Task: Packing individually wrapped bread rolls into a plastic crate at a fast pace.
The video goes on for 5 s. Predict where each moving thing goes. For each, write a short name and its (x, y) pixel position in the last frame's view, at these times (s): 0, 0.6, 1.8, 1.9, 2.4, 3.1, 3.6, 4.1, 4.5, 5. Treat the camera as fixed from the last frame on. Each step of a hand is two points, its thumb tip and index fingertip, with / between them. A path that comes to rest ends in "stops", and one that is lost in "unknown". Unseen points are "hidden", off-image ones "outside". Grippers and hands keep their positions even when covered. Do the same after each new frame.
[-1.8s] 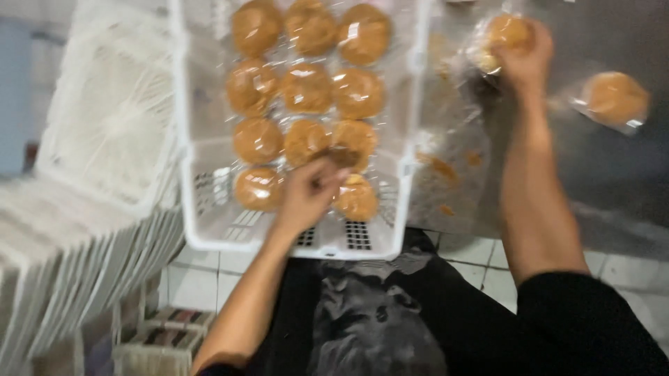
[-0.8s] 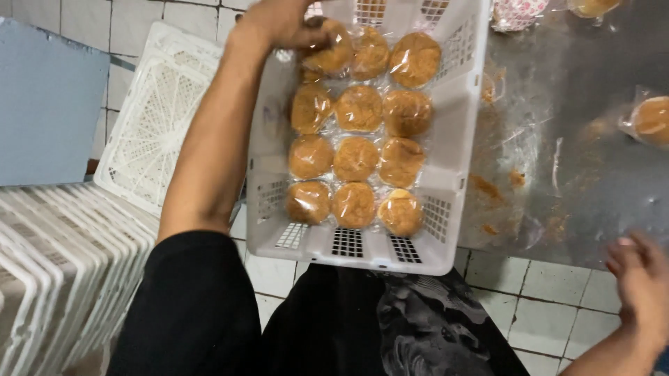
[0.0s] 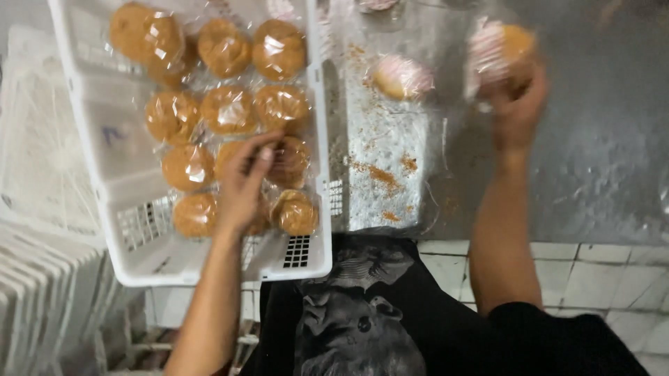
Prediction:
wrapped bread roll: (502, 57) (220, 111) (215, 37) (208, 34) (201, 27) stops
wrapped bread roll: (402, 76) (373, 97) (274, 28) (263, 30) (266, 23) stops
wrapped bread roll: hidden hidden (380, 166) (380, 166) (388, 130) (197, 144) (157, 95) (145, 89) stops
wrapped bread roll: hidden hidden hidden hidden hidden (403, 19) (382, 158) (219, 86) (228, 89) (228, 89)
left hand: (266, 147)/(278, 139) (209, 123)/(183, 90) (201, 76)/(201, 18) (195, 67)/(183, 8) (317, 167)/(312, 127) (190, 140)/(143, 122) (123, 133)/(149, 68) (230, 151)/(206, 94) (227, 146)/(229, 124) (242, 163)/(237, 140)
right hand: (493, 83)/(505, 68) (368, 119)/(380, 86) (266, 58)/(249, 12) (265, 67)/(267, 20) (373, 172)/(386, 110) (393, 37)/(408, 2) (385, 171)/(389, 120) (236, 78)/(251, 67) outside (340, 27)/outside

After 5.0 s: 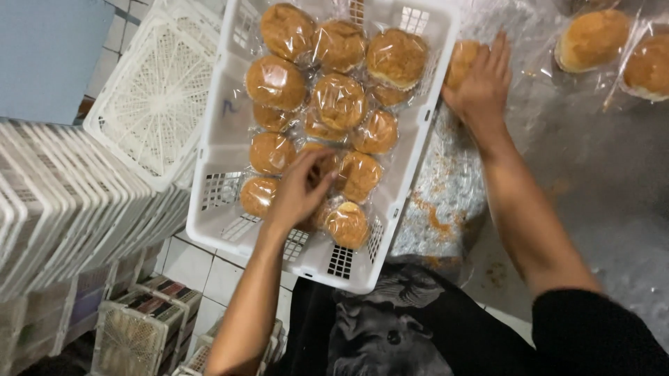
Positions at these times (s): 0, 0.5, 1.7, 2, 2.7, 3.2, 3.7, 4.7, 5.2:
wrapped bread roll: (339, 101) (329, 93) stops
wrapped bread roll: (465, 65) (518, 175) (378, 107) stops
wrapped bread roll: (593, 40) (593, 40) (582, 41) (545, 75) (342, 209) (269, 251) (283, 215) (420, 195) (297, 155)
left hand: (335, 173)/(336, 152) (329, 122)/(355, 92) (368, 162)/(375, 150) (370, 195)/(370, 199) (320, 168)/(332, 164) (286, 233)/(287, 218) (259, 178)/(247, 177) (388, 192)/(385, 176) (224, 137)/(227, 122)
right hand: (454, 78)/(485, 46) (541, 220)/(527, 217) (561, 38)/(595, 39) (516, 86)/(560, 72) (341, 232)/(378, 159) (288, 228)/(292, 231) (482, 347)/(463, 332) (443, 221)/(443, 209) (276, 187)/(309, 152)

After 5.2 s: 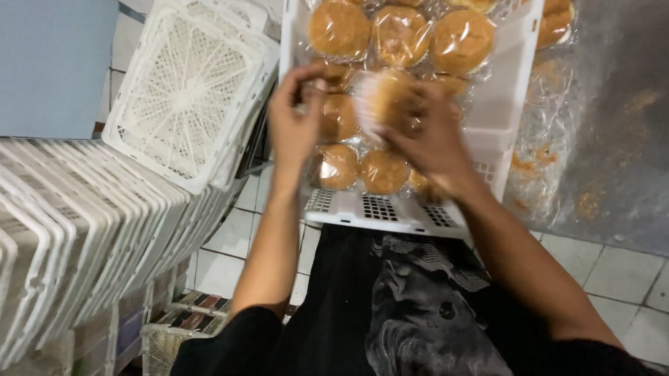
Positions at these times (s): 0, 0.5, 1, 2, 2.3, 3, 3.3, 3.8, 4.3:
wrapped bread roll: (389, 104) (330, 95) (336, 92) (328, 92) stops
wrapped bread roll: (554, 21) (554, 21) (575, 10) (391, 92) stops
wrapped bread roll: hidden hidden hidden hidden hidden (445, 143) (405, 168) (384, 206) (455, 146)
left hand: (329, 85)/(330, 68) (354, 139)/(360, 114) (374, 115)/(370, 91) (418, 127)/(417, 89) (429, 144)/(416, 120) (435, 123)/(444, 94) (374, 112)/(387, 110) (415, 209)/(412, 187) (444, 124)/(434, 120)
right hand: (382, 137)/(407, 95) (471, 39)/(463, 15) (567, 34)/(601, 3) unknown

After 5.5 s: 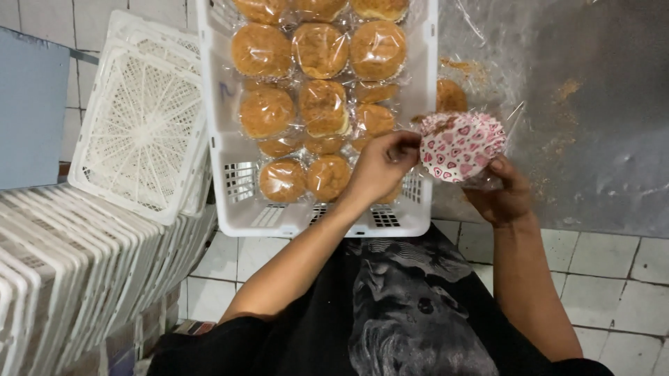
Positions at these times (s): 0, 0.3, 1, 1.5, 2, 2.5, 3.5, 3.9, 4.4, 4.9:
wrapped bread roll: (461, 146) (389, 98) (373, 102) stops
wrapped bread roll: (450, 97) (450, 97) (445, 106) (336, 159) (259, 163) (272, 159) stops
wrapped bread roll: hidden hidden hidden hidden hidden hidden (378, 118) (360, 152) (335, 185) (336, 195)
left hand: (423, 155)/(422, 142) (329, 144)/(338, 110) (324, 124)/(322, 136) (180, 141)/(178, 130) (273, 181)/(274, 150) (377, 149)/(376, 135) (405, 115)/(394, 79) (298, 106)/(310, 101) (315, 190)/(310, 176) (335, 211)/(326, 194)
right hand: (486, 162)/(469, 143) (361, 130)/(405, 105) (427, 140)/(443, 84) (344, 190)/(336, 131) (302, 166)/(292, 150) (536, 10)/outside (445, 130)/(476, 52) (339, 151)/(335, 129) (310, 195)/(319, 191) (332, 207)/(341, 201)

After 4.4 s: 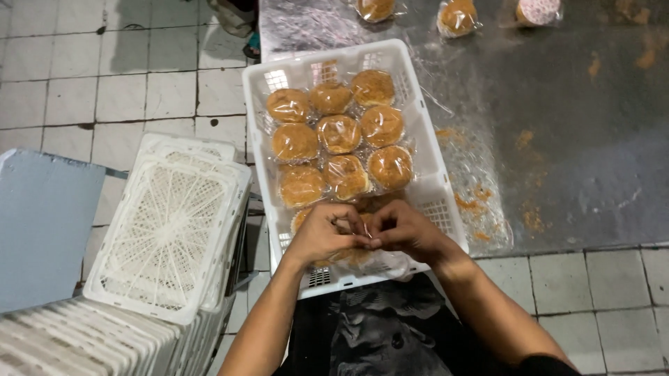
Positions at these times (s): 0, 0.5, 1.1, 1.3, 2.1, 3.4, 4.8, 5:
wrapped bread roll: (355, 254) (362, 260) (419, 213) (448, 208) (446, 172) (374, 229) stops
wrapped bread roll: (538, 10) (538, 10) (538, 10) (538, 10) hidden (520, 27) (385, 206) (378, 207)
left hand: (371, 240)/(364, 228) (395, 254)/(383, 241) (416, 162)/(402, 163) (408, 130)/(401, 138) (413, 182)/(413, 178) (385, 213)/(380, 201) (361, 168)/(365, 170) (339, 164)/(342, 157)
right hand: (369, 244)/(373, 241) (388, 253)/(392, 248) (461, 242)/(474, 166) (506, 153)/(484, 166) (467, 190)/(455, 169) (465, 29)/(480, 22) (397, 199)/(389, 166) (421, 188)/(417, 185)

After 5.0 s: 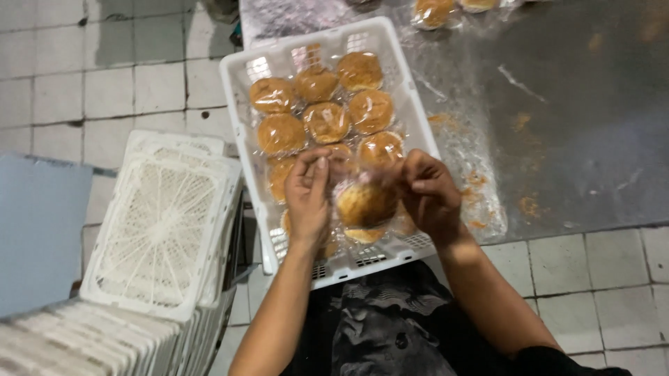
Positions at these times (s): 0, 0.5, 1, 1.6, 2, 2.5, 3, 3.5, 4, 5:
wrapped bread roll: (365, 230) (365, 230) (365, 230) (365, 230) (365, 230) (365, 230) (364, 218) (358, 213) stops
wrapped bread roll: (366, 202) (376, 225) (375, 142) (435, 146) (458, 126) (450, 142) (403, 196) stops
wrapped bread roll: hidden hidden (420, 72) (420, 72) (420, 72) (420, 72) (420, 72) (420, 72) (410, 79) (335, 106)
left hand: (325, 157)/(329, 149) (395, 207)/(387, 197) (338, 145)/(333, 141) (386, 106)/(384, 113) (410, 108)/(405, 115) (424, 158)/(426, 160) (357, 235)/(375, 200) (355, 244)/(366, 204) (373, 205)/(370, 187) (325, 101)/(304, 102)
right hand: (411, 179)/(407, 176) (393, 212)/(393, 211) (561, 116)/(591, 91) (496, 108)/(484, 119) (503, 105)/(501, 111) (480, 145)/(459, 133) (398, 228)/(407, 177) (397, 226)/(402, 184) (419, 100)/(409, 60) (452, 76)/(448, 59)

